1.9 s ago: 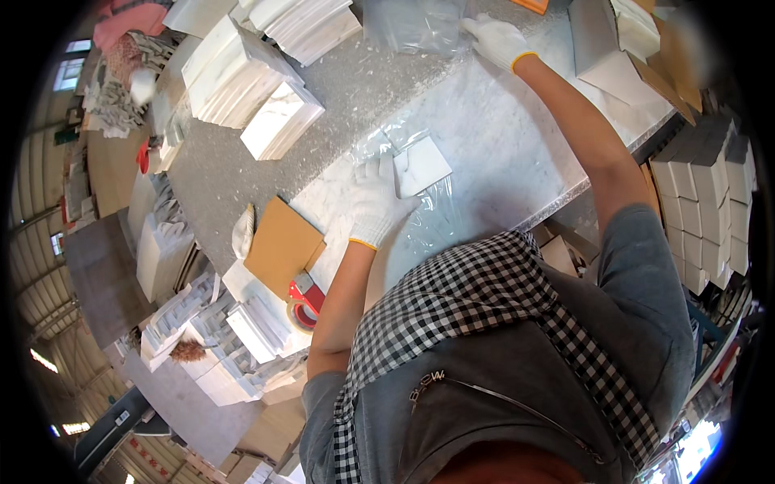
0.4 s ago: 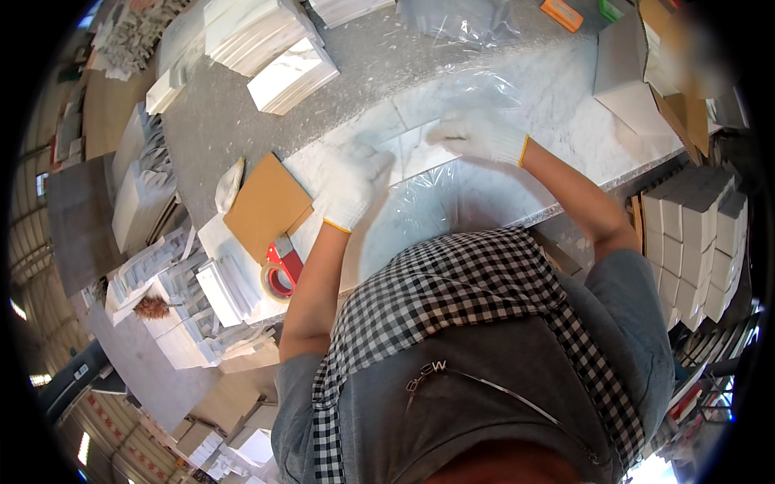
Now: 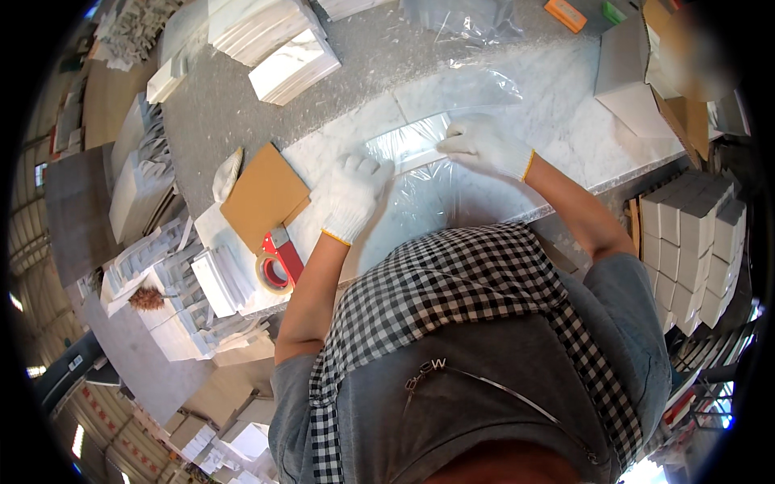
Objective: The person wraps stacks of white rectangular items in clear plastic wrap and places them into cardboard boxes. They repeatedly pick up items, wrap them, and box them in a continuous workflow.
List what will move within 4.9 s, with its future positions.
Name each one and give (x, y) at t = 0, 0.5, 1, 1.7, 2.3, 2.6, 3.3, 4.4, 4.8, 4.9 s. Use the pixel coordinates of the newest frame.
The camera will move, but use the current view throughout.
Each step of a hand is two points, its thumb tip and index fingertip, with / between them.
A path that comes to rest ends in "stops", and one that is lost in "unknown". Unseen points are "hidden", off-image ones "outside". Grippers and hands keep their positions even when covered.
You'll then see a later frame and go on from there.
white marble tile with brown veins: (292, 64) (290, 61) (299, 62) (419, 135) (418, 144) stops
clear plastic wrap sheet: (424, 172) (423, 187) (423, 187) (423, 187) (423, 187) (431, 198) (448, 212) (404, 109) stops
left hand: (382, 179)/(387, 170) (296, 91)/(272, 77) (292, 88)/(271, 59) (411, 170)/(384, 123) (417, 175)/(392, 118) (418, 168)/(393, 116) (412, 186)/(402, 152) (369, 110)/(363, 116) (309, 83)/(282, 59) (307, 85)/(284, 55)
right hand: (452, 153)/(444, 150) (461, 163)/(448, 157) (464, 167)/(449, 158) (467, 174)/(451, 161) (481, 244)/(486, 231) (452, 248)/(448, 239) (475, 226)/(467, 234) (419, 96)/(422, 68) (417, 99)/(422, 76) (417, 98)/(422, 75)

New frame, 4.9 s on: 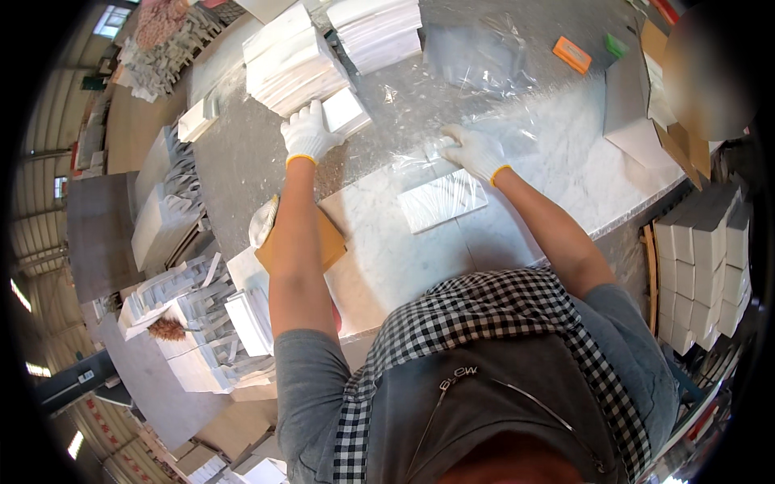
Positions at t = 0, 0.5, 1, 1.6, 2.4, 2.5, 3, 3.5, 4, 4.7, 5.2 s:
white marble tile: (335, 114) (347, 117) (457, 191) (443, 194) (443, 194) (443, 194) (443, 194) (443, 194) (443, 194) hidden hidden
white marble tile with grey veins: hidden hidden (335, 122) (335, 122) (335, 122) (335, 122) (335, 122) (340, 114) (343, 117) (453, 187) (445, 196)
clear plastic wrap sheet: (426, 160) (425, 142) (423, 131) (411, 111) (464, 253) (462, 244) (459, 234) (455, 225) (454, 233) (461, 238) (469, 245)
left hand: (340, 137)/(316, 107) (358, 145)/(331, 119) (455, 218)/(433, 174) (409, 140)/(397, 119) (463, 298)/(463, 289) (462, 297)/(461, 288) (438, 268)/(434, 256) (344, 142)/(320, 111) (345, 146)/(323, 113) (450, 215)/(429, 164) (403, 232)/(401, 191)
right hand: (443, 152)/(446, 129) (449, 149)/(441, 129) (441, 137)/(435, 117) (400, 92)/(382, 78) (512, 317)/(502, 310) (507, 308)/(499, 301) (493, 285)/(497, 285) (486, 275)/(480, 272) (485, 280)/(475, 276) (487, 282)/(488, 280) (508, 287)/(503, 278)

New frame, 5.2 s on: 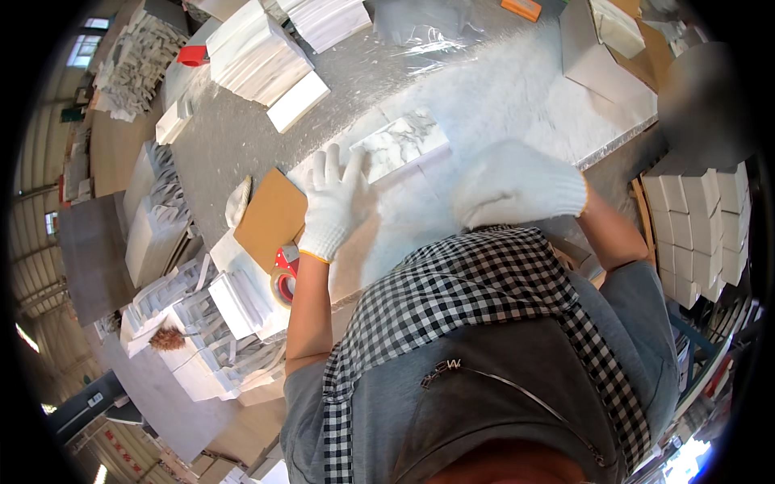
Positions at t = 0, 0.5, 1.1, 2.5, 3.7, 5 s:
stack of white marble tiles: (402, 150) (402, 150) (402, 150) (402, 150) (400, 138) (387, 142)
white marble tile: (298, 100) (298, 100) (306, 98) (425, 139) (399, 132) hidden
clear plastic wrap sheet: (430, 188) (385, 103) (395, 131) (380, 99) (397, 125) hidden
left hand: (368, 192)/(359, 148) (359, 130)/(362, 137) (310, 121)/(291, 97) (423, 179)/(392, 128) (390, 165)/(367, 136) (366, 146)/(345, 123)
right hand: (472, 218)/(466, 211) (372, 64)/(371, 63) (386, 104)/(391, 105) (384, 80)/(386, 81) (445, 157)/(433, 152) (402, 112)/(403, 98)

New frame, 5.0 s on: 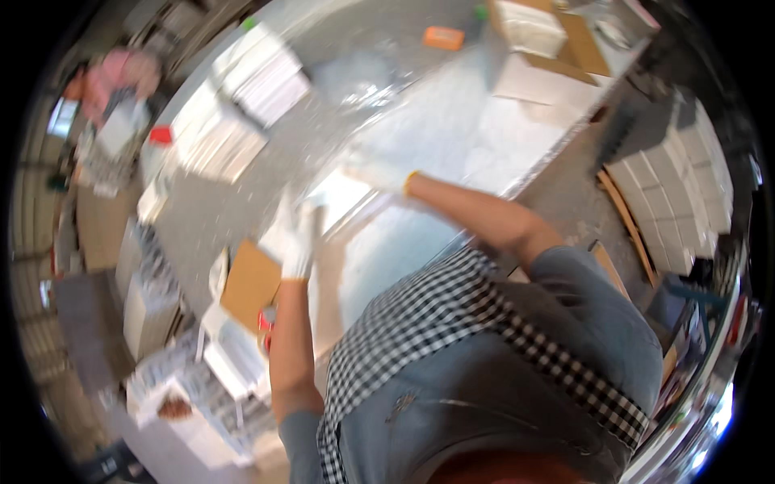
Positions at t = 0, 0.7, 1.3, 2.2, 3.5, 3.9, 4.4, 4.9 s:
stack of white marble tiles: (340, 198) (359, 215) (376, 232) (390, 199) (540, 35) (541, 41) (542, 48) (542, 48)
left hand: (320, 206)/(300, 188) (351, 236)/(313, 225) (396, 275)/(333, 224) (394, 251)/(337, 183) (521, 48)/(503, 13) (514, 63)/(502, 22) (518, 46)/(506, 13) (455, 28)/(416, 16)
right hand: (347, 169)/(349, 155) (375, 208)/(371, 155) (417, 256)/(388, 182) (442, 233)/(419, 146) (564, 59)/(553, 18) (564, 78)/(554, 30) (564, 45)/(564, 16) (550, 30)/(540, 17)

